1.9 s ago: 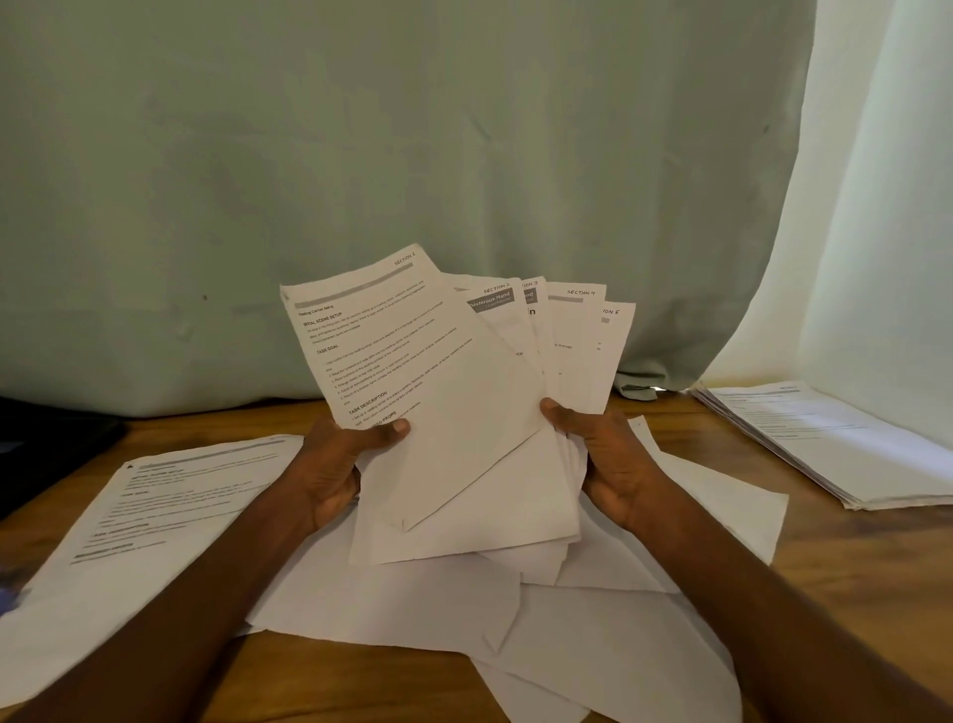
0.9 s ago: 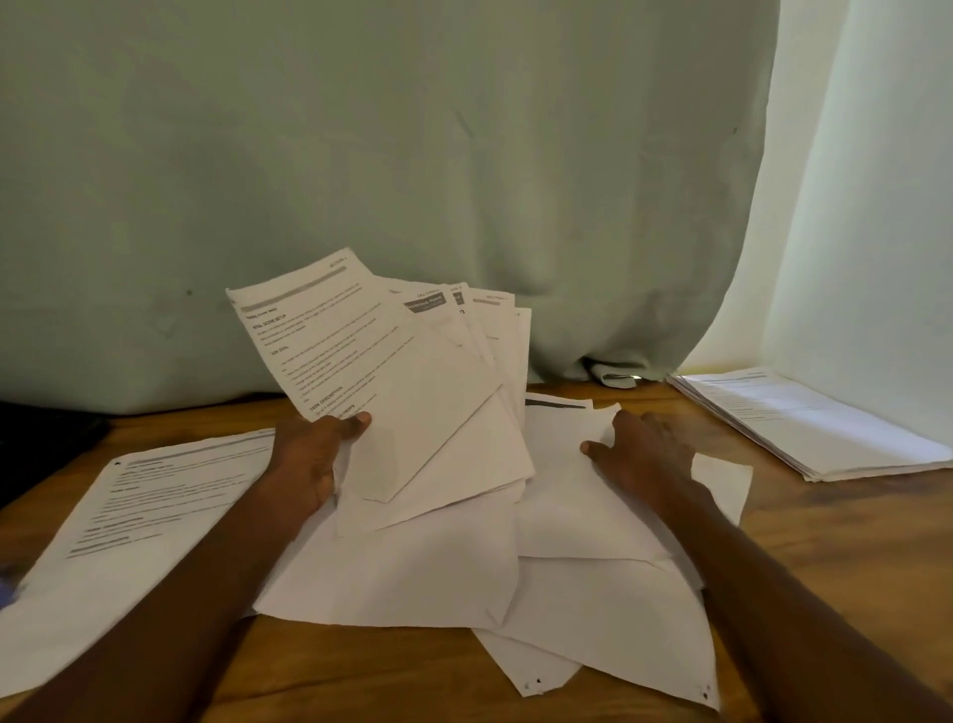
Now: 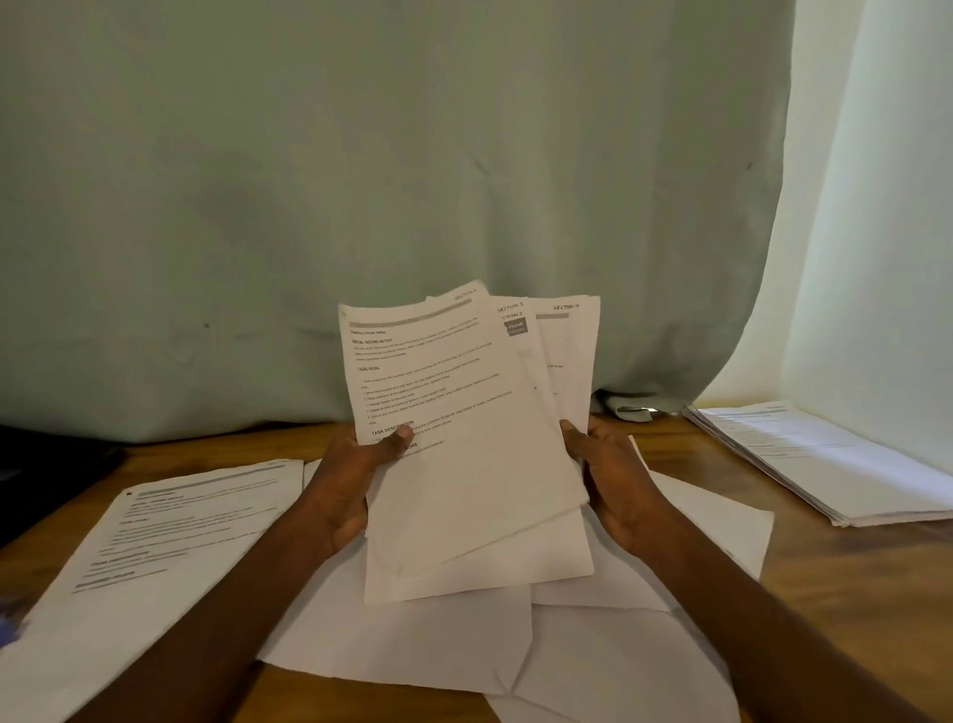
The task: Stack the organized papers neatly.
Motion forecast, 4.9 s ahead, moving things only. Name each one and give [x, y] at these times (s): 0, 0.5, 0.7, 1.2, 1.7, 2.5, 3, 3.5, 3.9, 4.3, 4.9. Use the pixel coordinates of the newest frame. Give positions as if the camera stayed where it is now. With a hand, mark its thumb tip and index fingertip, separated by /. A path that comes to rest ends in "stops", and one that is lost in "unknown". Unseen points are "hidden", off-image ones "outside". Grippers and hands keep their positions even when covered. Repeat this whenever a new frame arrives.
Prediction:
bundle of printed papers: [469, 440] [472, 440] [472, 413] [464, 408] [475, 409] [62, 397] [31, 421] [71, 400] [90, 403] [121, 414] [107, 407]
stapled printed paper packet: [134, 574] [134, 574] [134, 574] [134, 574] [134, 574] [134, 574] [134, 574] [165, 593] [291, 458] [337, 392] [358, 365]
left hand: [414, 434]/[407, 400] [422, 441]/[415, 403] [417, 419]/[401, 377] [423, 435]/[416, 401] [425, 437]/[403, 392] [37, 452]/[1, 443] [10, 476]/outside [35, 464]/[11, 443] [53, 469]/[14, 414] [64, 476]/[32, 428] [65, 473]/[18, 425]
right hand: [560, 422]/[550, 410] [548, 420]/[537, 408] [537, 421]/[535, 392] [532, 420]/[523, 403] [569, 395]/[564, 389] [334, 459]/[320, 468] [229, 572]/[249, 540] [227, 575]/[276, 504] [338, 465]/[343, 436] [367, 452]/[365, 439] [370, 447]/[372, 433]

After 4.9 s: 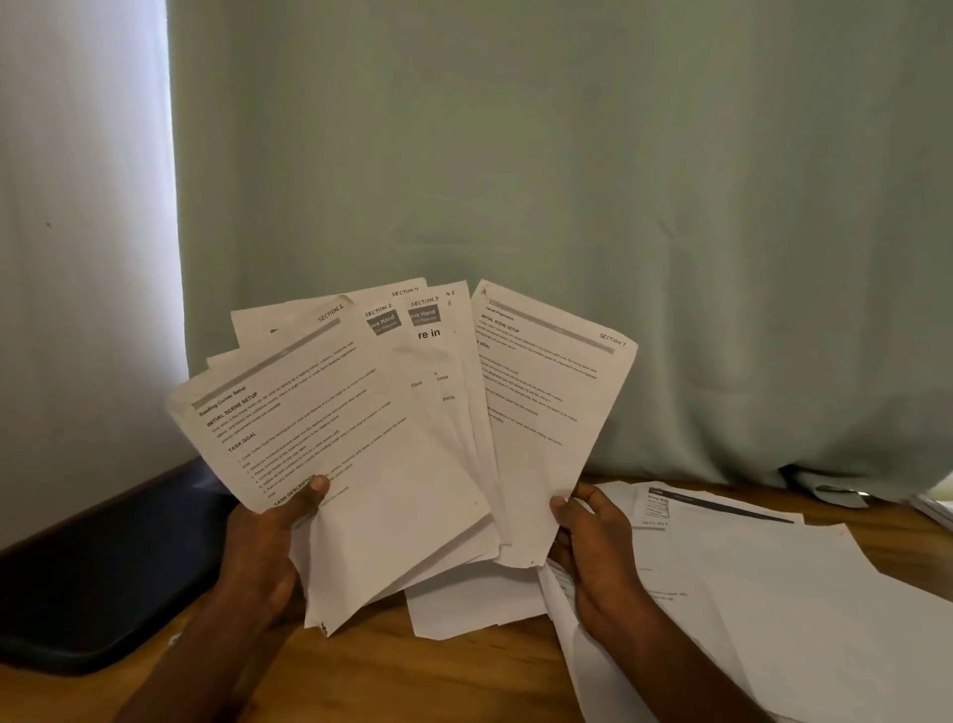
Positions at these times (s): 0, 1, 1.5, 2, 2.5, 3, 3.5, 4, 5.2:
bundle of printed papers: [354, 440] [339, 375] [484, 402] [527, 427] [600, 444] [567, 445] [549, 416] [553, 416] [490, 404]
stapled printed paper packet: [539, 417] [428, 565] [378, 567] stops
single printed sheet: [804, 619] [804, 619] [804, 619] [804, 619] [846, 652] [911, 480] [756, 527] [706, 565] [784, 439]
left hand: [327, 491]/[300, 448] [317, 430]/[290, 415] [468, 434]/[443, 423] [517, 472]/[494, 458] [579, 477]/[558, 459] [545, 465]/[519, 453] [552, 470]/[526, 451] [556, 473]/[531, 451] [475, 448]/[466, 432]
right hand: [554, 500]/[553, 486] [498, 553]/[503, 519] [678, 497]/[667, 490] [856, 512]/[853, 521] [819, 567]/[859, 571] [871, 409]/[874, 409] [606, 560]/[608, 539] [721, 500]/[732, 478] [851, 465]/[858, 435]

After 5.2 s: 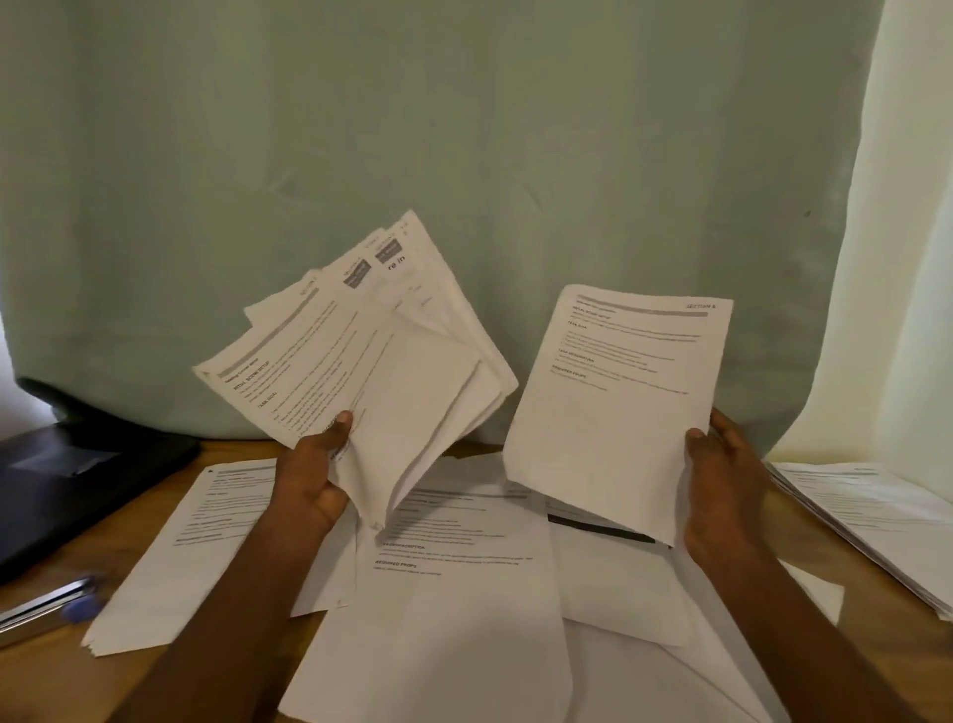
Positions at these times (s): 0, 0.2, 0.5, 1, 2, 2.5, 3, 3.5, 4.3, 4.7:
bundle of printed papers: [369, 373] [381, 375] [415, 393] [450, 420] [467, 424] [428, 444] [411, 433] [435, 442] [451, 446] [451, 448]
single printed sheet: [622, 405] [589, 418] [594, 411] [590, 435] [608, 434] [580, 439] [559, 454] [573, 476] [602, 444] [594, 489]
left hand: [350, 418]/[344, 402] [360, 420]/[350, 401] [391, 429]/[379, 407] [422, 441]/[411, 425] [414, 434]/[401, 408] [373, 448]/[351, 410] [357, 441]/[336, 428] [377, 448]/[356, 426] [393, 458]/[385, 424] [386, 459]/[378, 427]
right hand: [694, 431]/[703, 404] [662, 435]/[671, 405] [645, 430]/[648, 406] [612, 444]/[611, 419] [607, 442]/[597, 420] [574, 449]/[564, 427] [563, 464]/[560, 440] [568, 450]/[550, 437] [576, 446]/[577, 436] [570, 453]/[571, 434]

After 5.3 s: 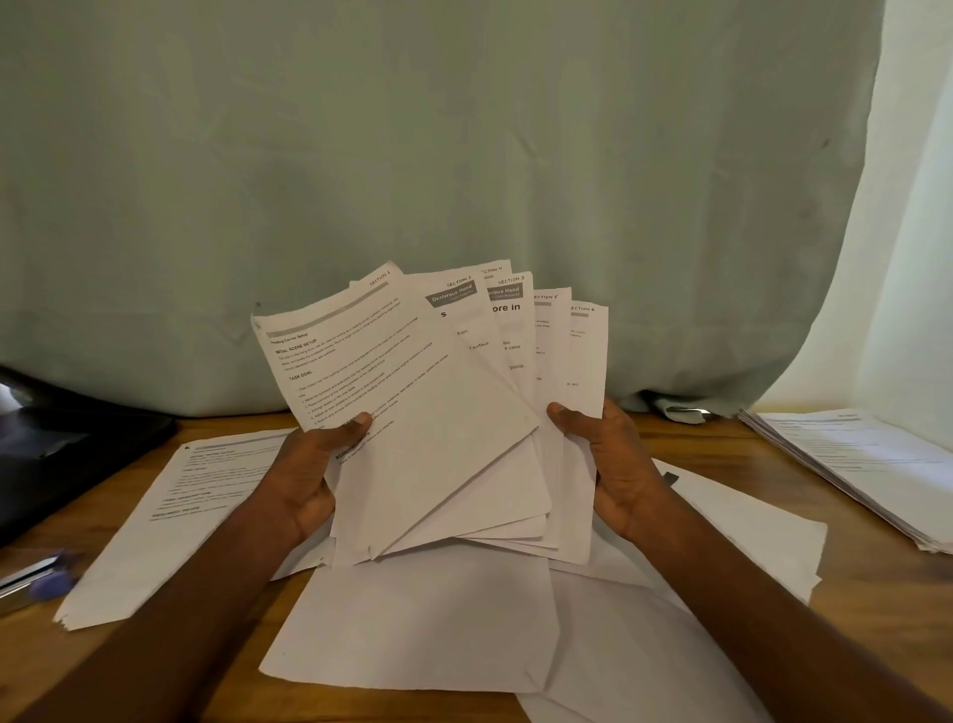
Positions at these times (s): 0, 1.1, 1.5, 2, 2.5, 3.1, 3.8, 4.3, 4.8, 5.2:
bundle of printed papers: [432, 410] [249, 372] [262, 414] [112, 372] [115, 379] [178, 423] [206, 456] [183, 410] [146, 371] [229, 426]
stapled printed paper packet: [171, 519] [171, 519] [171, 519] [171, 519] [171, 519] [303, 468] [356, 417] [374, 398] [305, 417] [356, 417]
left hand: [367, 426]/[361, 399] [184, 404]/[204, 380] [206, 436]/[232, 403] [102, 420]/[124, 418] [87, 433]/[83, 423] [121, 447]/[110, 436] [149, 450]/[138, 430] [132, 428]/[132, 396] [96, 411]/[142, 412] [157, 426]/[159, 392]
right hand: [553, 410]/[561, 383] [345, 329]/[339, 320] [345, 384]/[329, 386] [402, 443]/[390, 438] [278, 517]/[322, 489] [371, 463]/[380, 442] [399, 446]/[404, 420] [423, 448]/[434, 406] [395, 449]/[402, 394] [371, 441]/[387, 390]

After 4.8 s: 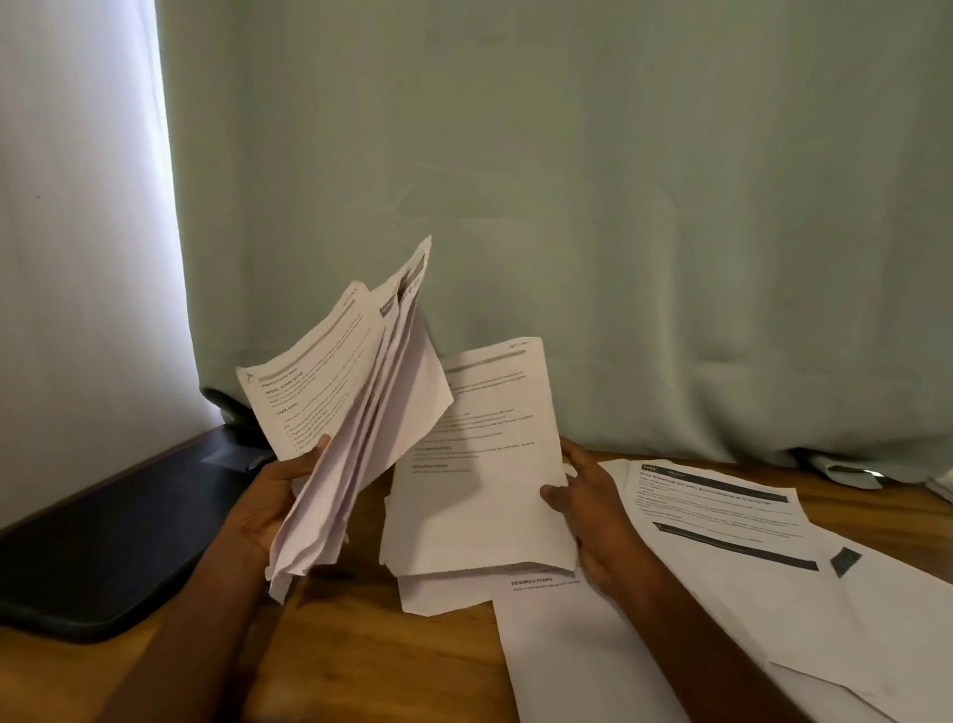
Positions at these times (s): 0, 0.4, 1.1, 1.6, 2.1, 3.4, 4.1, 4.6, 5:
bundle of printed papers: [343, 410] [401, 461] [414, 466] [414, 462] [447, 485] [534, 514] [538, 489] [508, 489] [473, 449]
stapled printed paper packet: [476, 462] [524, 470] hidden hidden hidden hidden hidden hidden hidden
left hand: [313, 445]/[334, 444] [347, 458]/[345, 427] [360, 457]/[352, 425] [361, 454]/[351, 425] [398, 480]/[397, 437] [488, 537]/[456, 479] [445, 536]/[441, 511] [434, 584]/[413, 532] [397, 580]/[367, 522]
right hand: [542, 493]/[547, 439] [524, 485]/[535, 435] [523, 505]/[528, 430] [532, 463]/[513, 429] [528, 450]/[520, 440] [595, 549]/[615, 501] [584, 584]/[608, 547] [554, 608]/[585, 565] [498, 597]/[545, 551]

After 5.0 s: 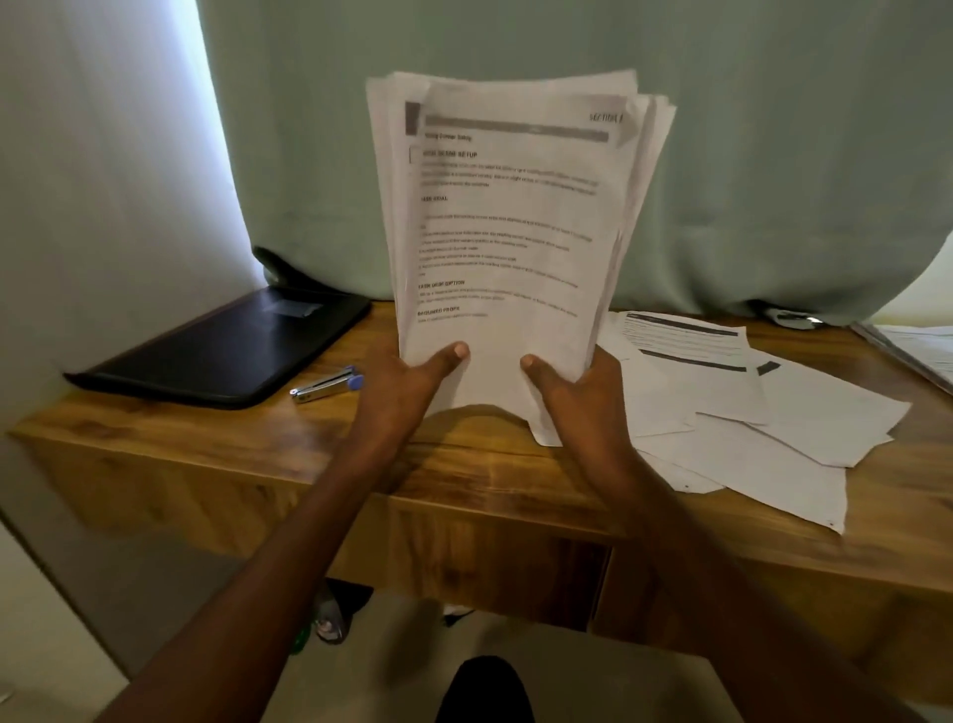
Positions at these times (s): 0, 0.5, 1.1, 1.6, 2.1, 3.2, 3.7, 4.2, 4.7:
bundle of printed papers: [509, 261] [469, 295] [461, 268] [436, 285] [460, 279] [482, 338] [521, 397] [532, 382] [612, 322]
left hand: [460, 344]/[431, 319] [439, 404]/[411, 368] [416, 340]/[395, 308] [416, 370]/[399, 338] [417, 382]/[397, 352] [432, 376]/[439, 353] [470, 305]/[481, 317] [485, 321]/[494, 327] [567, 300]/[569, 284]
right hand: [525, 353]/[556, 330] [494, 412]/[523, 395] [486, 353]/[510, 330] [469, 383]/[492, 361] [479, 395]/[507, 373] [528, 344]/[527, 320] [550, 331]/[547, 327] [563, 330]/[563, 317] [666, 325]/[665, 310]

